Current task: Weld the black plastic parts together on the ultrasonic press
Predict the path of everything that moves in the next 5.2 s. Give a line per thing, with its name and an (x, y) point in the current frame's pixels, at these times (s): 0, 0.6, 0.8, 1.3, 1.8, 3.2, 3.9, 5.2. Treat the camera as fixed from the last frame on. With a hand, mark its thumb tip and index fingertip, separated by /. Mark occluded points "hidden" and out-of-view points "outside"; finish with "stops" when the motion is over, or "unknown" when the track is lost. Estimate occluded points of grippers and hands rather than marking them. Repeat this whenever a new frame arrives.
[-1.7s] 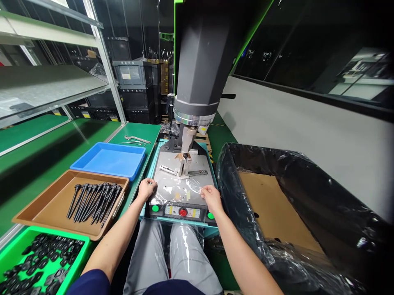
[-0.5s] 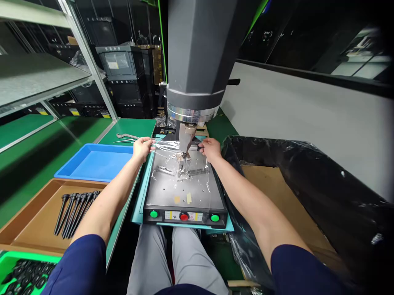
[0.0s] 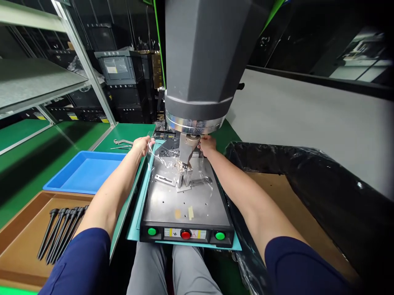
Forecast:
clear plastic film sheet: (179, 162) (180, 168) (180, 168) (179, 169) (179, 166) (176, 171) (181, 176) (181, 176)
left hand: (151, 134)/(150, 136) (159, 161)/(151, 155) (156, 157)/(149, 151) (156, 158)/(153, 155) (152, 157)/(148, 158) (149, 165)/(148, 162) (135, 190)/(131, 185) (147, 220)/(141, 209)

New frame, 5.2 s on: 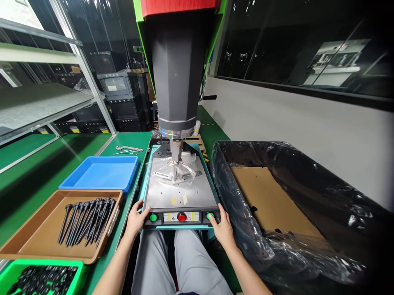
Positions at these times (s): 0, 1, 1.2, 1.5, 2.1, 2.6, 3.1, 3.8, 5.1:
black plastic rod: (175, 171) (175, 171) (175, 171) (175, 171) (176, 168) (187, 178) (202, 184) (199, 166) (165, 220)
left hand: (149, 207)/(144, 201) (156, 180)/(150, 174) (155, 178)/(154, 178) (152, 175)/(153, 169) (154, 170)/(151, 158) (155, 173)/(150, 161) (153, 173)/(147, 164) (153, 174)/(147, 163) (161, 230)/(156, 222)
right hand: (211, 214)/(218, 204) (198, 181)/(197, 178) (189, 179)/(187, 176) (183, 171)/(183, 170) (175, 161)/(176, 159) (183, 164)/(182, 157) (200, 161)/(194, 166) (190, 154)/(193, 157) (167, 227)/(163, 216)

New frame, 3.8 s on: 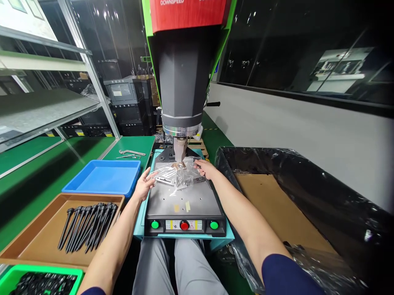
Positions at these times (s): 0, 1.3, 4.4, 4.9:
black plastic rod: (202, 172) (167, 231) hidden hidden
left hand: (156, 179)/(150, 168) (164, 239)/(159, 230) outside outside
right hand: (194, 159)/(196, 163) (170, 236)/(166, 224) unknown

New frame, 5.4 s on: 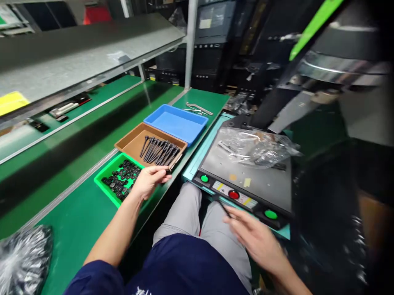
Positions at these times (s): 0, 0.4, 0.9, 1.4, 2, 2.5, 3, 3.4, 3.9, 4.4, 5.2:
black plastic rod: hidden (200, 194) (208, 195) (216, 196) (236, 214) (267, 200) (235, 201) (256, 160) (265, 140) (262, 142) (256, 147)
black plastic cap: (168, 171) (197, 180) (207, 183) (219, 185) (243, 192) (274, 185) (240, 181) (268, 148) (268, 132) hidden hidden
left hand: (166, 172)/(167, 168) (194, 181)/(193, 177) (205, 184)/(203, 180) (217, 185)/(214, 186) (244, 197)/(244, 192) (239, 162)/(234, 162) (234, 152)/(234, 152) (241, 153)/(242, 152) (247, 147)/(244, 148) (244, 149)/(240, 150) (247, 154)/(238, 156)

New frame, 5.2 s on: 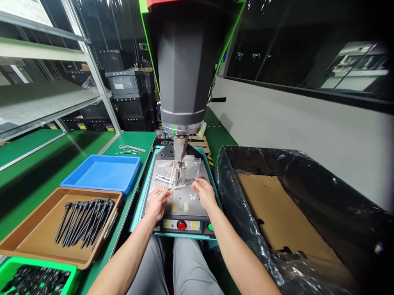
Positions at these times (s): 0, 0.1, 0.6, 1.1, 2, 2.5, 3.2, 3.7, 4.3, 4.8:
black plastic rod: (179, 175) (179, 175) (179, 175) (179, 175) (179, 175) (179, 175) (179, 175) (179, 175) (181, 171) (205, 207)
black plastic cap: hidden hidden hidden hidden hidden hidden hidden hidden (180, 165) (204, 205)
left hand: (168, 189)/(165, 192) (168, 190)/(164, 192) (165, 191)/(162, 192) (146, 206)/(141, 204) (158, 206)/(149, 198) (157, 194)/(148, 190) (164, 194)/(166, 194) (163, 191)/(163, 190) (163, 184)/(164, 184) (172, 206)/(170, 206)
right hand: (194, 181)/(195, 180) (193, 182)/(195, 181) (193, 186)/(194, 184) (209, 200)/(212, 197) (202, 199)/(208, 189) (183, 188)/(184, 188) (186, 198)/(187, 196) (183, 186)/(183, 181) (180, 168)/(180, 165) (199, 208)/(204, 202)

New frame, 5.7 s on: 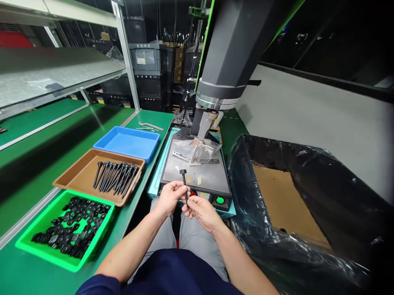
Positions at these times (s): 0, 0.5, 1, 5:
black plastic rod: (185, 188) (170, 186) (126, 187) (131, 151)
black plastic cap: (183, 171) (163, 171) (118, 173) (131, 145)
left hand: (188, 186)/(187, 186) (173, 188)/(173, 184) (129, 186)/(128, 183) (175, 214)/(177, 209)
right hand: (187, 199)/(185, 204) (172, 204)/(174, 201) (166, 211)/(166, 209) unknown

